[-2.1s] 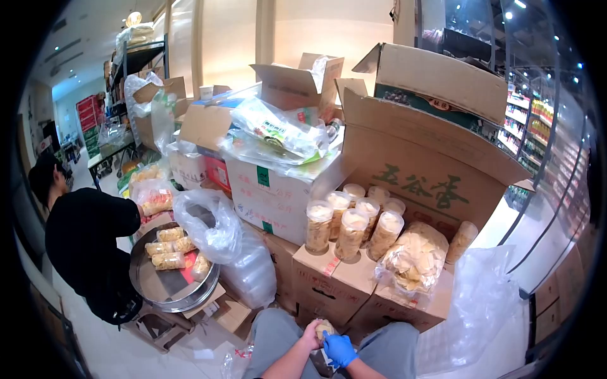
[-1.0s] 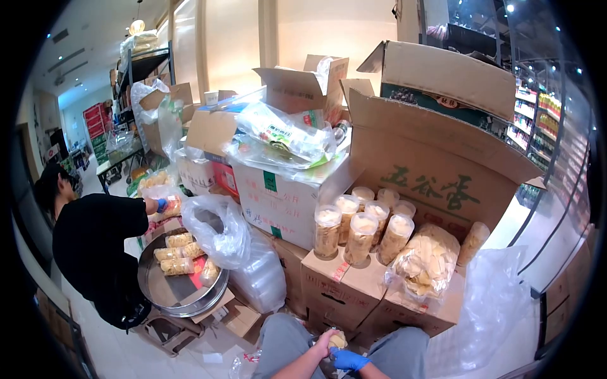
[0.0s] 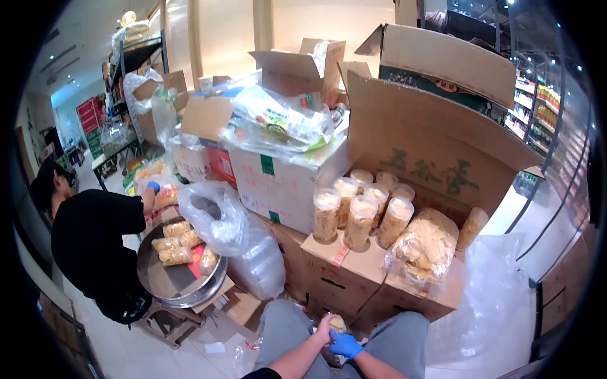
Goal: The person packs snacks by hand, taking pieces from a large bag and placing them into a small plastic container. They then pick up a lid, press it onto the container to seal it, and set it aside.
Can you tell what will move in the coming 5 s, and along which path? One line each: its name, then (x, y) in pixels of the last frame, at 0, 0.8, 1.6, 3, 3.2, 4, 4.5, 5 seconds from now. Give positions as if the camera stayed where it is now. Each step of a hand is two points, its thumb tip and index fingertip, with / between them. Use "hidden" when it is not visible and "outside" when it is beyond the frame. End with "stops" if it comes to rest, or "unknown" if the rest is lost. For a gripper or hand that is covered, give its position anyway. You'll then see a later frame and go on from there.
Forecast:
stack of yellow chips: hidden hidden hidden hidden hidden hidden (414, 260) (426, 269)
right hand: (329, 343)/(328, 331) (329, 346)/(329, 336) (324, 354)/(327, 334) (411, 255)/(415, 252) (412, 257)/(416, 253) (411, 261)/(417, 251) (415, 265)/(419, 252) (425, 273)/(430, 261)

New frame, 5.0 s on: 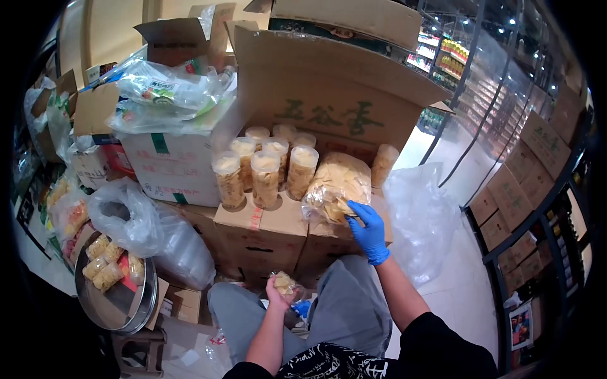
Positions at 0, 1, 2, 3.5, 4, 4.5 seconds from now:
stack of yellow chips: (349, 210) (290, 281) hidden hidden hidden hidden
left hand: (273, 273)/(284, 273) (259, 275)/(273, 271) (270, 273)/(279, 275) (278, 287)/(284, 290) (267, 283)/(279, 282) (267, 280)/(280, 280)
right hand: (349, 215)/(350, 201) (293, 285)/(294, 273) (298, 300)/(291, 298) (285, 316)/(283, 304) (291, 304)/(292, 301) (343, 226)/(347, 220)

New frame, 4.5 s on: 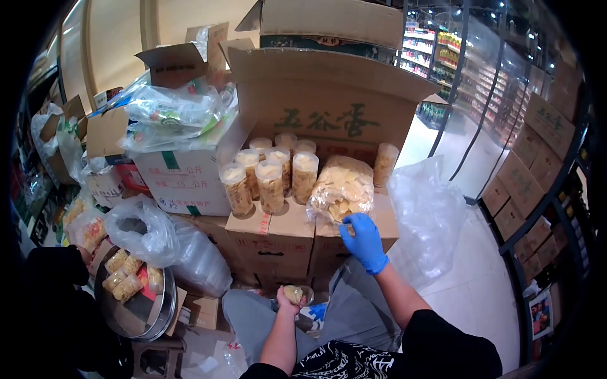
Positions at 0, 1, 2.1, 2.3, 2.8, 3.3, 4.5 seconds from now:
stack of yellow chips: hidden hidden (341, 201) (345, 204) (334, 211) (336, 211) (335, 216)
right hand: (344, 225)/(348, 218) (342, 208)/(343, 204) (344, 201)/(347, 194) (347, 203)/(350, 196) (342, 208)/(344, 200) (339, 206)/(341, 200) (342, 214)/(336, 206)

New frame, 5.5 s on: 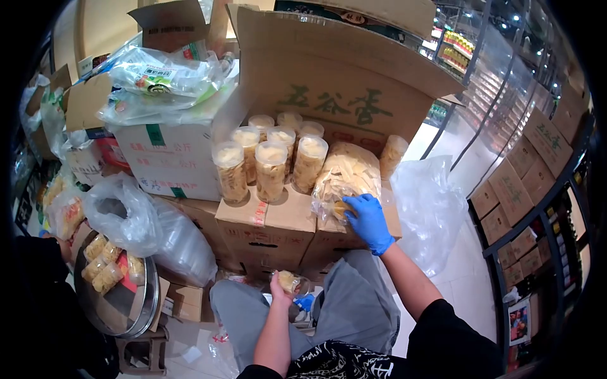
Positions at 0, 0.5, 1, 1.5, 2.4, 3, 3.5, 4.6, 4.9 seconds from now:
clear plastic snack jar: (291, 282) (290, 282) (290, 283) (277, 279) (279, 281) (285, 280) (286, 281) (291, 284) (291, 283)
stack of yellow chips: (343, 207) (341, 208) (351, 202) (294, 277) hidden hidden hidden hidden hidden
left hand: (274, 269)/(290, 271) (274, 268)/(288, 270) (272, 269)/(286, 270) (255, 275)/(274, 268) (261, 274)/(275, 269) (267, 273)/(282, 269) (270, 272)/(284, 270) (273, 275)/(287, 275) (274, 273)/(289, 272)
right hand: (349, 210)/(347, 198) (348, 210)/(344, 201) (361, 205)/(362, 197) (300, 276)/(301, 270) (287, 279)/(285, 272) (288, 299)/(284, 286) (286, 294)/(282, 282) (321, 272)/(319, 262) (354, 235)/(355, 222)

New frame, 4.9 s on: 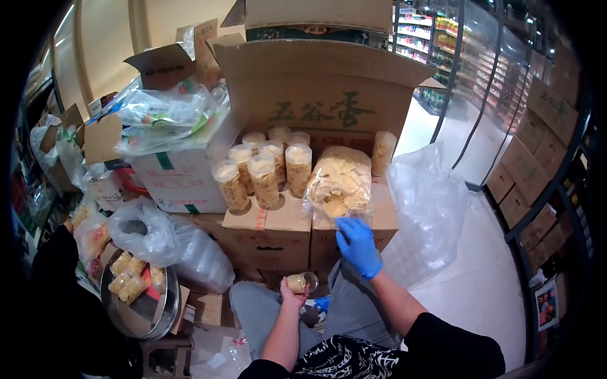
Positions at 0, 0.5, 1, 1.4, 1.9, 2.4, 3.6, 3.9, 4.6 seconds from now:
right hand: (340, 230)/(339, 218) (333, 200)/(330, 190) (330, 191)/(333, 189) (331, 197)/(335, 196) (329, 200)/(331, 196) (330, 204)/(327, 195) (329, 204)/(328, 196) (328, 202)/(330, 198) (331, 210)/(329, 194)

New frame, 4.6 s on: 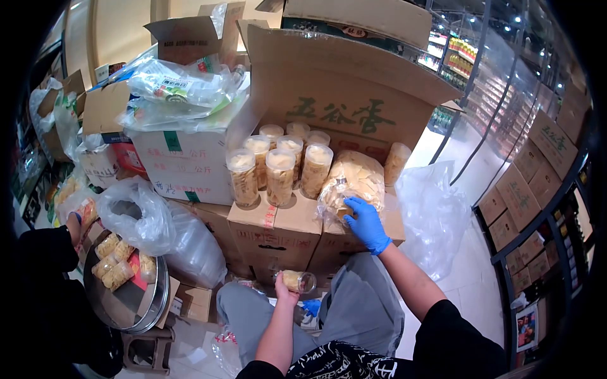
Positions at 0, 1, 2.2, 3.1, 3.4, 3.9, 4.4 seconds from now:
right hand: (346, 215)/(346, 199) (357, 212)/(359, 207) (347, 204)/(350, 202) (353, 204)/(353, 203) (349, 219)/(348, 209) (347, 211)/(349, 205) (359, 221)/(352, 208)

